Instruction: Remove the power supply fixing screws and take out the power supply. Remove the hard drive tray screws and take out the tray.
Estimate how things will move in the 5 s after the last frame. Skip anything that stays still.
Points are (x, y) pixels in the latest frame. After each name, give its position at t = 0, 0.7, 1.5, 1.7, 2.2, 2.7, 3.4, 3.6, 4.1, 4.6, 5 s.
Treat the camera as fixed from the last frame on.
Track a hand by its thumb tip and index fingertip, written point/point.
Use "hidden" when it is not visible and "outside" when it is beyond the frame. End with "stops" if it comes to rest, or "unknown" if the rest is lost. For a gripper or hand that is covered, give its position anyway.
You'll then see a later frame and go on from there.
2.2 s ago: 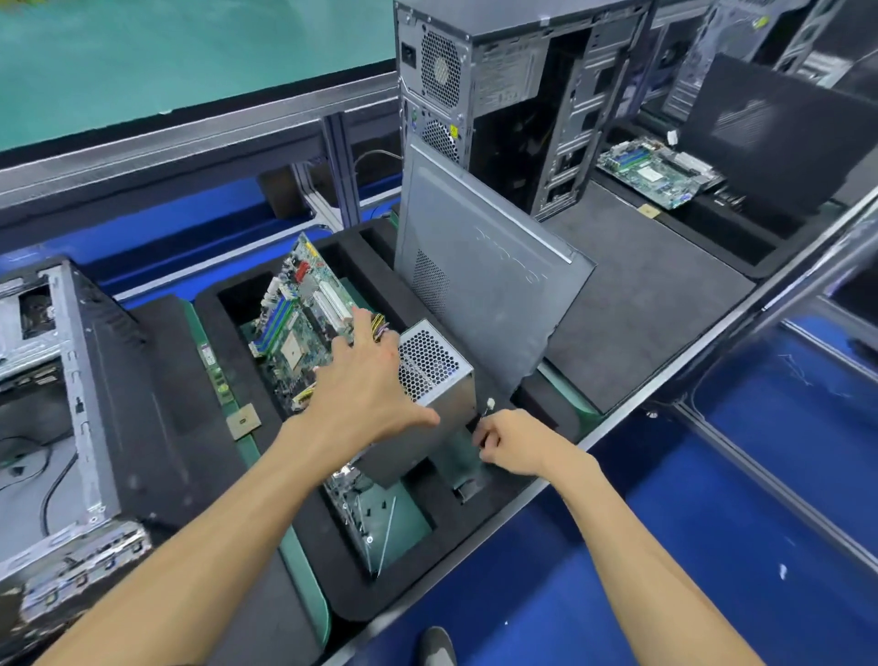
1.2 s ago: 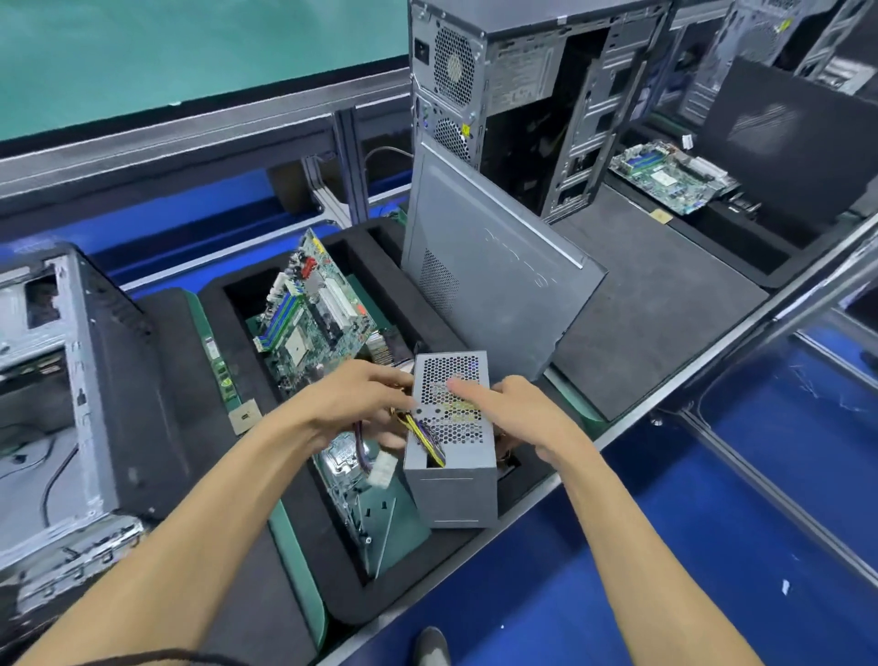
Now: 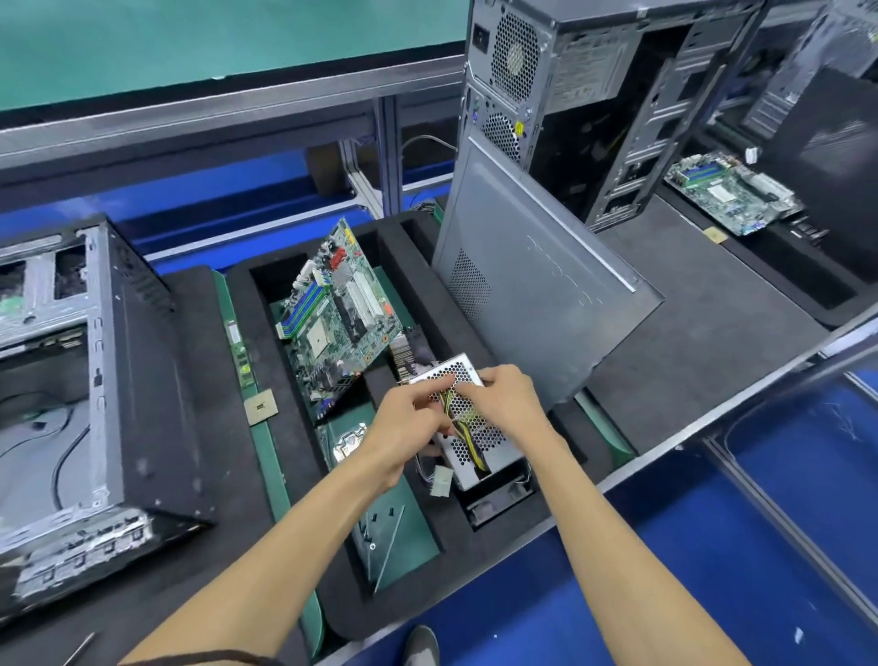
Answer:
open computer case: (75, 405) (75, 405) (75, 405) (75, 405) (75, 405) (75, 405) outside outside outside outside outside
yellow and black screwdriver: (80, 650) (80, 650) (80, 650) (80, 650) outside outside (32, 358) (1, 336) (120, 283) (230, 284) (258, 342)
left hand: (440, 429)/(458, 378) (337, 442)/(366, 407) outside outside outside outside outside outside outside outside outside
right hand: (457, 382)/(473, 403) (321, 323)/(319, 308) outside outside outside outside outside outside (19, 307)/(50, 343) (145, 307)/(162, 337) (166, 371)/(194, 396)

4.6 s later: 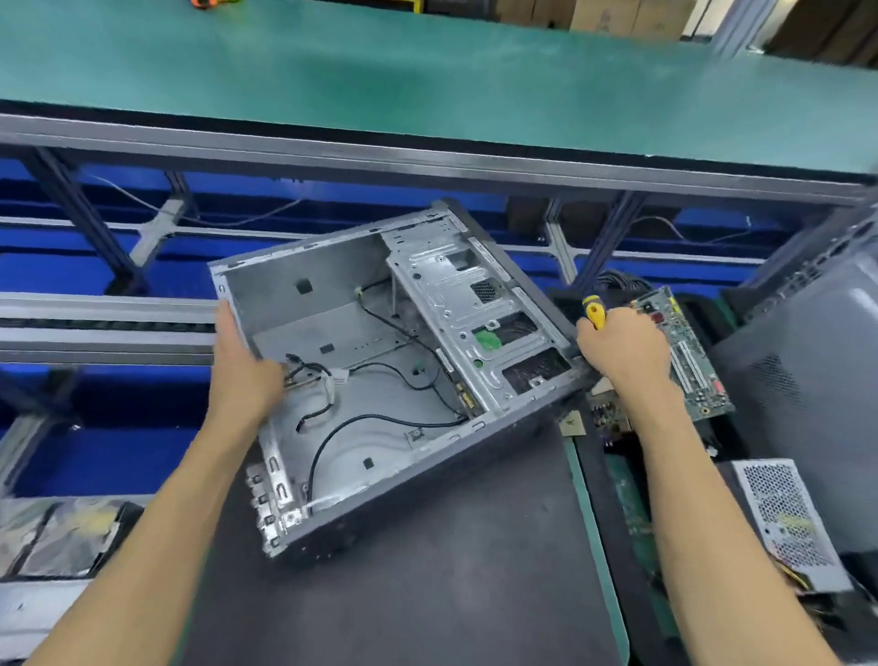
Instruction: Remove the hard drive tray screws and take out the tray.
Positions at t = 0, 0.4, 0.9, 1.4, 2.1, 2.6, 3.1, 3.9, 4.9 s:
open computer case: (391, 373) (409, 370) (402, 370) stops
yellow and black screwdriver: (595, 314) (607, 369) (578, 285) (535, 292) (532, 292) (530, 297) (524, 299) (540, 300) (537, 307)
left hand: (272, 365)/(233, 299) (288, 319)/(283, 263) (470, 338)/(475, 327) (498, 298)/(498, 284) (551, 282)/(554, 251) (556, 286)/(561, 253) (575, 287)/(540, 273) (584, 277)/(609, 260) (609, 272)/(575, 252)
right hand: (589, 320)/(603, 349) (593, 376)/(615, 405) (599, 229)/(576, 286) (555, 269)/(519, 315) (529, 337)/(524, 326) (525, 335)/(521, 330) (515, 341)/(517, 338) (518, 338)/(510, 342) (514, 330)/(542, 361)

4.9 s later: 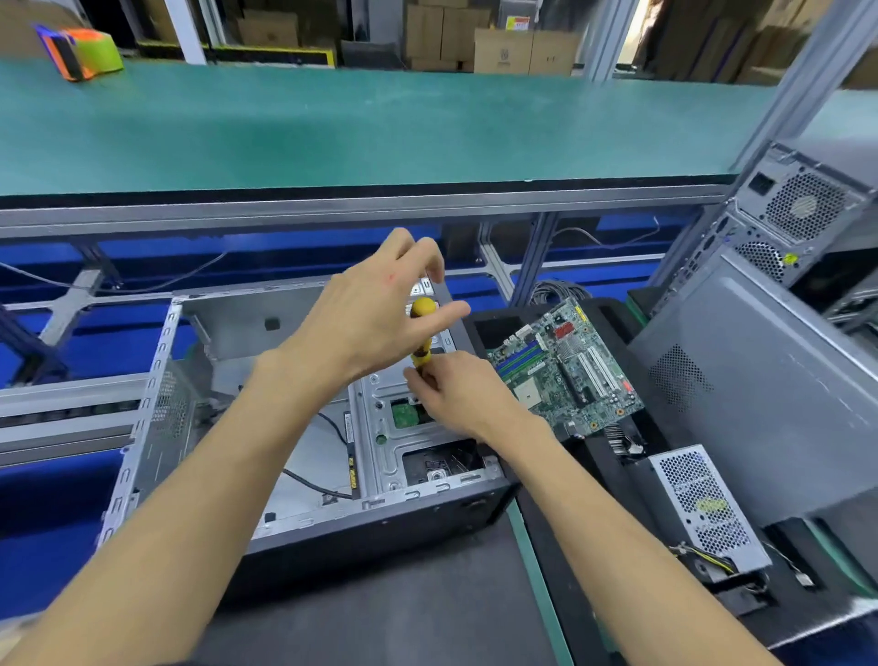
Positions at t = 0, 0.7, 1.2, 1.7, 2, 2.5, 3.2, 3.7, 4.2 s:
yellow and black screwdriver: (423, 343) (443, 343) (432, 335) (442, 336) (482, 334) (482, 323) (472, 330) (409, 332) (393, 337)
small dark screw: hidden hidden hidden hidden (403, 387) (415, 358) (398, 356) hidden hidden
left hand: (466, 305)/(436, 288) (444, 313)/(459, 298) (460, 322)/(440, 300) (423, 299)/(422, 298) (411, 398)/(419, 382) (413, 367)/(418, 364) (396, 365)/(400, 359) (386, 328)/(396, 318) (394, 319)/(409, 289)
right hand: (407, 367)/(437, 395) (417, 370)/(450, 399) (408, 370)/(442, 397) (415, 366)/(447, 391) (444, 348)/(456, 369) (434, 338)/(445, 359) (430, 357)/(441, 372) (376, 364)/(391, 382) (373, 371)/(391, 386)

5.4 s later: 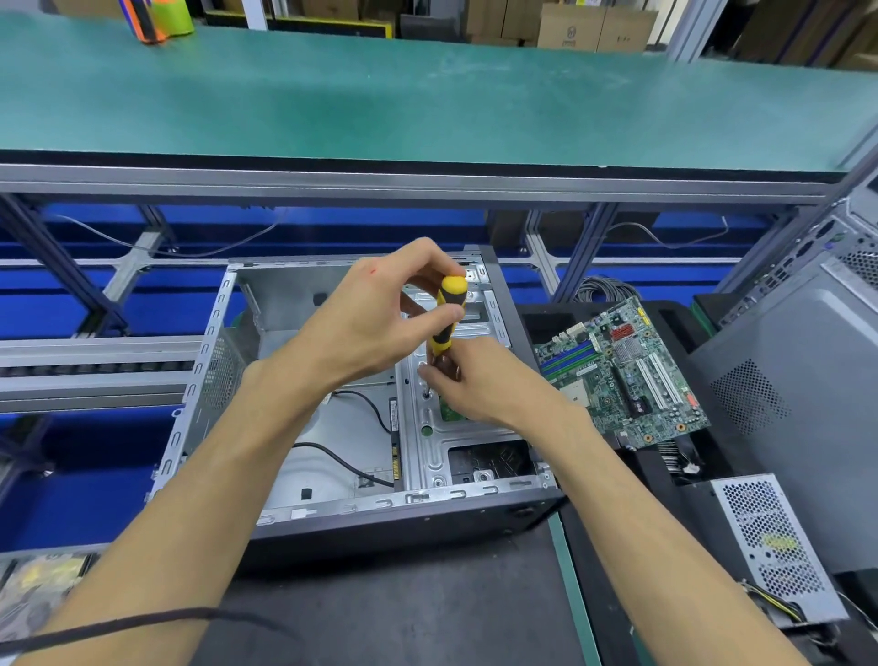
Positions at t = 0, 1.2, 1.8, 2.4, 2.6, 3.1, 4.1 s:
yellow and black screwdriver: (443, 330) (434, 344) (445, 343) (456, 353) (461, 345) (430, 334) (488, 314)
left hand: (461, 311)/(458, 282) (472, 308)/(443, 299) (455, 321)/(488, 288) (443, 321)/(466, 309) (459, 331)/(499, 290) (455, 310)/(466, 305) (412, 386)/(425, 368)
right hand: (420, 367)/(449, 383) (419, 363)/(450, 389) (419, 366)/(447, 388) (428, 372)/(451, 385) (425, 366)/(438, 367) (410, 371)/(450, 381) (443, 353)/(452, 346)

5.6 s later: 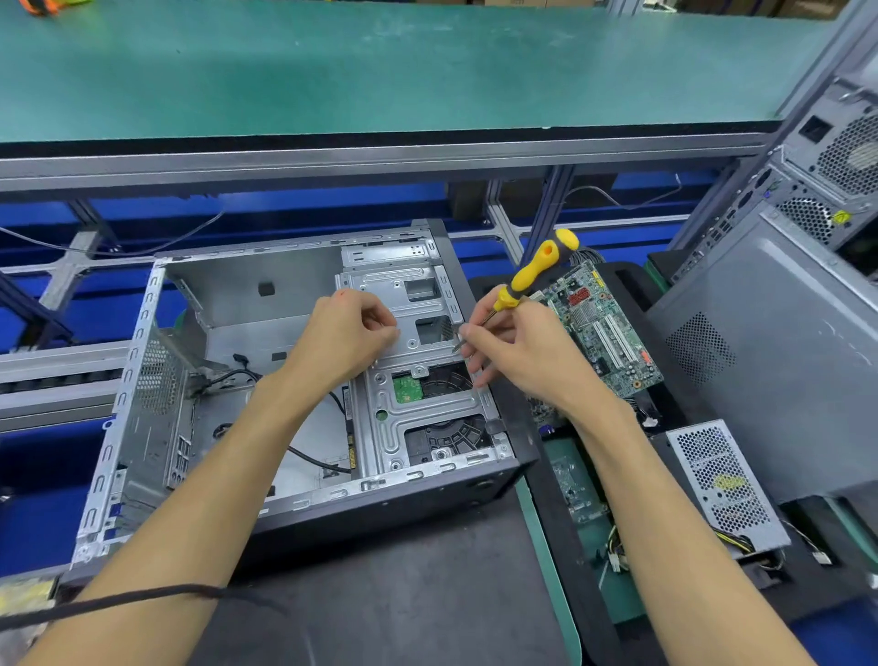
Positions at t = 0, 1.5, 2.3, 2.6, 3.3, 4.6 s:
yellow and black screwdriver: (517, 286) (451, 382) (458, 402) (467, 401) (458, 393) (472, 396)
left hand: (392, 330)/(395, 333) (419, 343)/(444, 295) (498, 391)/(468, 370) (504, 384)/(532, 367) (511, 374)/(498, 357) (530, 373)/(486, 343)
right hand: (464, 327)/(472, 331) (441, 431)/(444, 436) (426, 425)/(482, 446) (443, 422)/(488, 441) (430, 414)/(482, 438) (439, 424)/(445, 419)

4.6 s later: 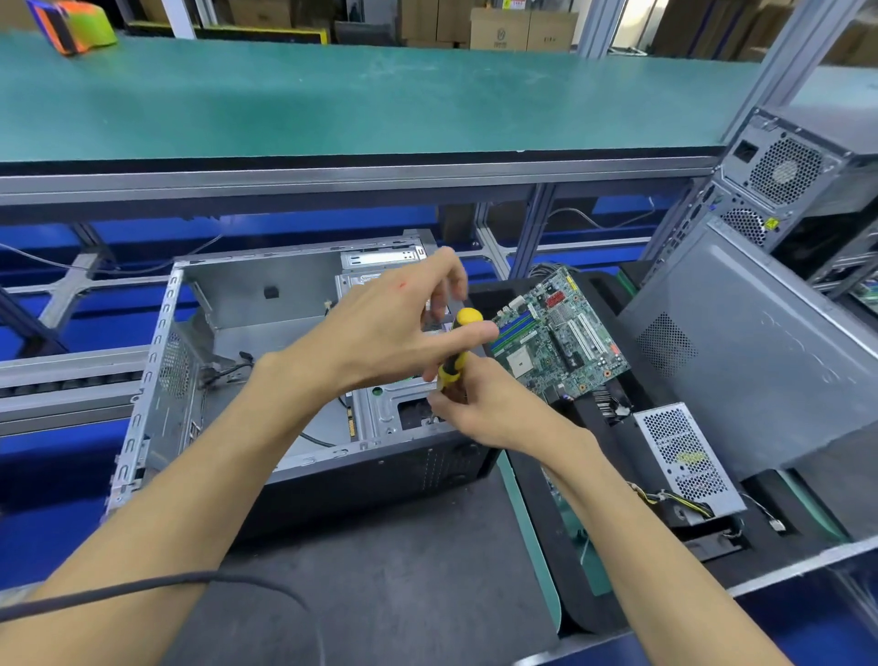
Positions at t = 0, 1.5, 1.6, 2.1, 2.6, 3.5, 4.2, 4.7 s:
yellow and black screwdriver: (454, 360) (455, 344) (456, 344) (456, 334) (485, 310) (474, 309) (485, 324) (495, 350)
small dark screw: hidden hidden hidden (434, 408) (381, 322) (386, 322) stops
left hand: (497, 327)/(463, 309) (423, 419)/(437, 418) (425, 420)/(440, 416) (438, 417)/(433, 414) (373, 333)/(381, 328) (371, 323)/(387, 326) (380, 321)/(386, 320) (351, 367)/(355, 392)
right hand: (428, 392)/(433, 387) (440, 392)/(436, 387) (441, 388)/(437, 384) (436, 381)/(435, 377) (450, 347)/(449, 342) (437, 340)/(435, 337) (446, 352)/(445, 349) (462, 324)/(452, 317)

